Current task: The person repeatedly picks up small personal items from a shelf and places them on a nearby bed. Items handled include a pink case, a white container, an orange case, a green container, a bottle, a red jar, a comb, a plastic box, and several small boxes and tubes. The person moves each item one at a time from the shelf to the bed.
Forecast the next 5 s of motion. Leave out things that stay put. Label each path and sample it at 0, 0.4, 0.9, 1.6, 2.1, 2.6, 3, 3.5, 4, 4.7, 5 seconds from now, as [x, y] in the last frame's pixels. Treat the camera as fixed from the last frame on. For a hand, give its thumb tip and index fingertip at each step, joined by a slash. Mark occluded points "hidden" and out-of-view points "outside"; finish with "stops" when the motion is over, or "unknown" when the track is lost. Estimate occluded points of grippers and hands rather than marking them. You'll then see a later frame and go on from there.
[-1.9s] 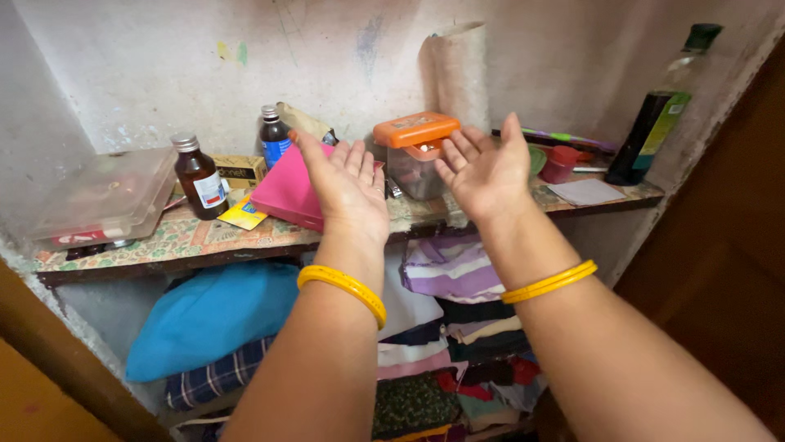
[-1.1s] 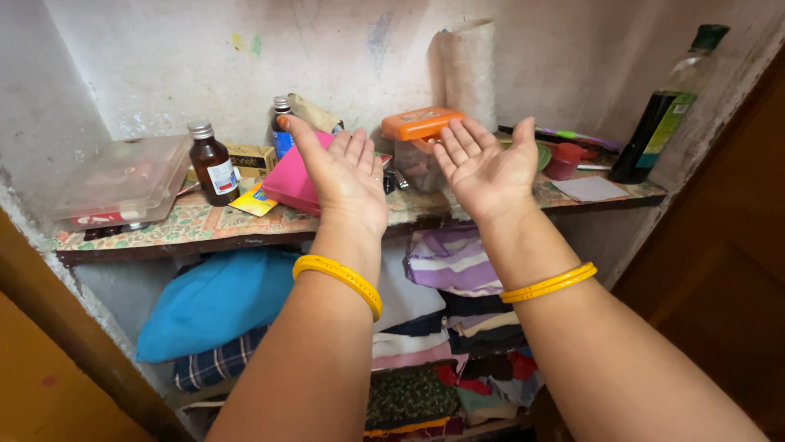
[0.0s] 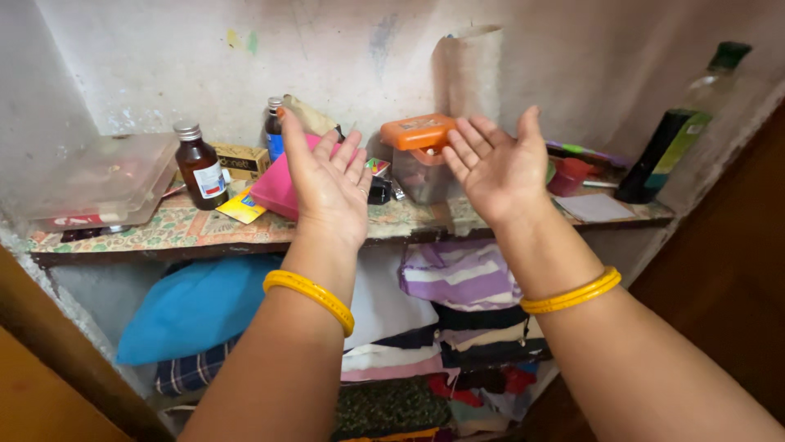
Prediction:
flat pink case: [285, 182] [285, 182] [325, 173] [313, 165] [315, 146] [306, 166] [153, 378] hidden hidden hidden hidden
left hand: [284, 118]/[336, 132] [285, 103]/[284, 109] [341, 225]/[269, 169] [319, 204]/[274, 174] [305, 179]/[235, 134] [266, 201]/[218, 156] [85, 441]/[135, 373] unknown
right hand: [537, 110]/[470, 117] [464, 74]/[403, 92] [354, 116]/[353, 130] [352, 111]/[341, 135] [351, 127]/[339, 115] [353, 141]/[334, 141] [287, 259]/[240, 236] unknown

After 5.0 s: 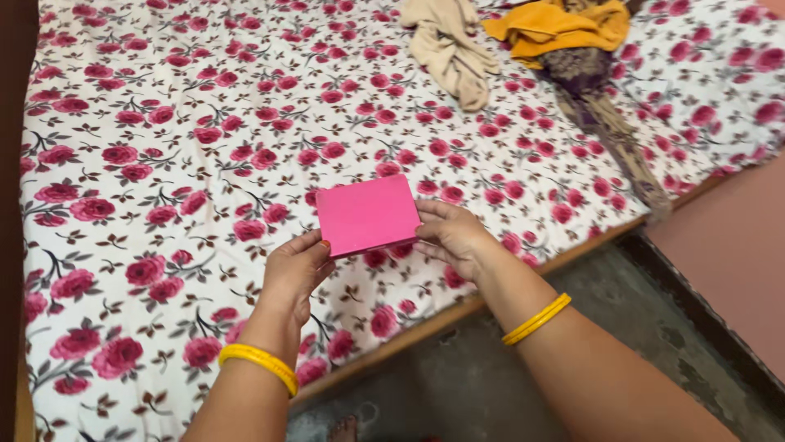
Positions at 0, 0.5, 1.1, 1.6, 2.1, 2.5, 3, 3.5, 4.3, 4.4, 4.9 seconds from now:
flat pink case: [368, 215] [338, 228] [330, 234] stops
left hand: [325, 245]/[329, 234] [319, 269]/[318, 253] [492, 215]/[461, 171] unknown
right hand: [418, 231]/[412, 205] [378, 254]/[372, 223] [584, 224]/[580, 196] unknown

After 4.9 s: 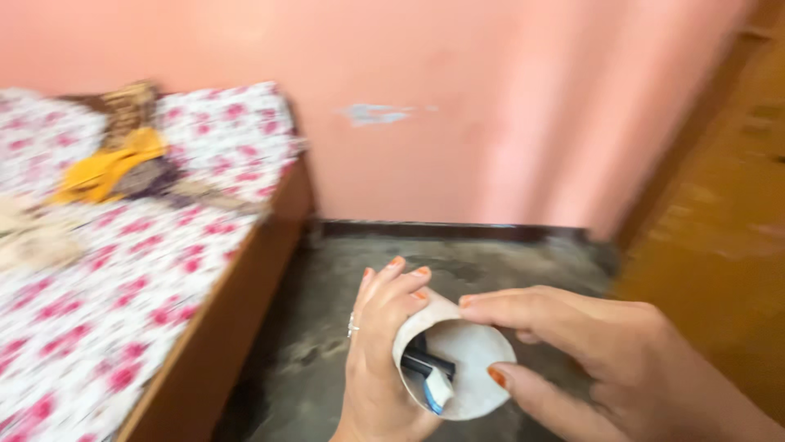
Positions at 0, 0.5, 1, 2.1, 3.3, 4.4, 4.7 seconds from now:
white cylindrical container: [454, 361] [82, 354] outside outside outside stops
left hand: [473, 355]/[419, 293] [133, 358]/[21, 335] outside outside outside outside unknown
right hand: [511, 383]/[472, 306] [91, 391]/[10, 307] outside outside [8, 285]/outside unknown

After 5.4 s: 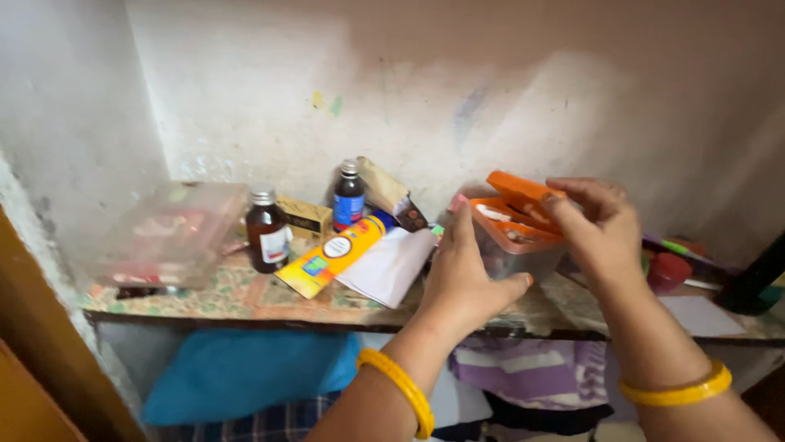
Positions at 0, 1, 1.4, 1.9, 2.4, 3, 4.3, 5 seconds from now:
clear box with orange lid: [521, 231] [583, 198] [486, 397] hidden hidden hidden hidden hidden
left hand: [523, 282]/[457, 202] [582, 237]/[491, 134] outside/[268, 266] unknown
right hand: [551, 201]/[549, 187] [594, 222]/[610, 160] outside/[450, 262] unknown

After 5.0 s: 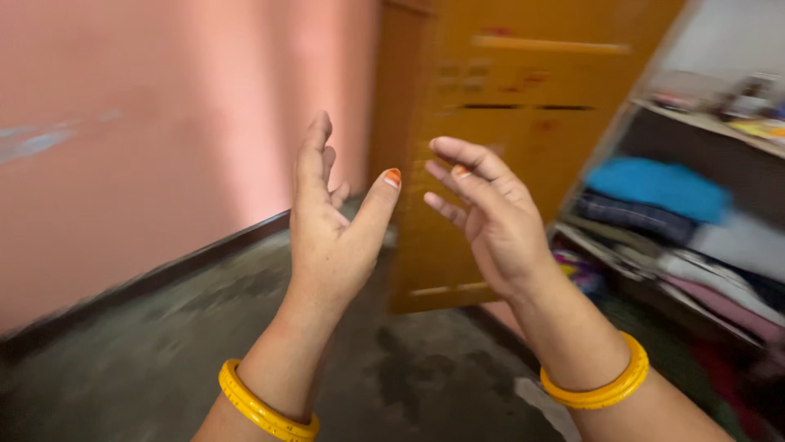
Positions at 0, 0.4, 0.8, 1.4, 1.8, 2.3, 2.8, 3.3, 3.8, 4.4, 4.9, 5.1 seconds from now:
container with green lid: outside outside outside outside outside outside [665, 114] outside hidden hidden hidden hidden
left hand: [390, 178]/[317, 112] [693, 124]/[657, 77] outside outside outside outside [602, 137]/[551, 123] outside unknown
right hand: [460, 171]/[442, 143] [775, 134]/[766, 116] outside outside outside outside [739, 95]/[723, 66] [87, 294]/[11, 282] outside unknown

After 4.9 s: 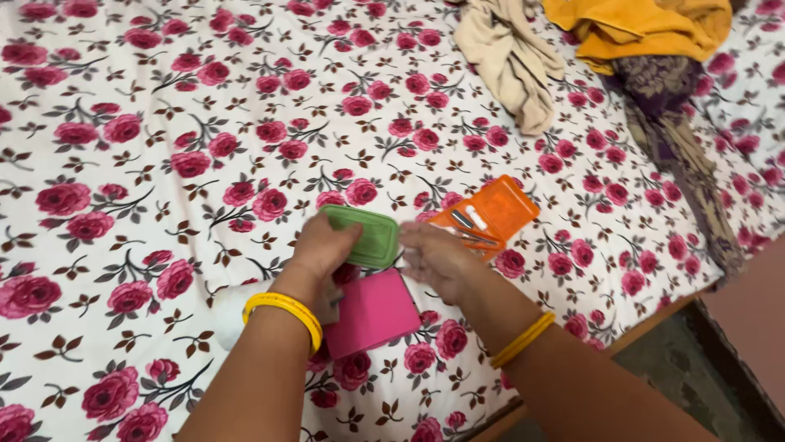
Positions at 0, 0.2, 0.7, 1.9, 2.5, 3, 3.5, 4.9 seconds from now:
container with green lid: [365, 237] [336, 231] stops
left hand: [358, 228]/[338, 221] [424, 197]/[393, 177] outside unknown
right hand: [404, 236]/[400, 228] [481, 213]/[471, 193] unknown

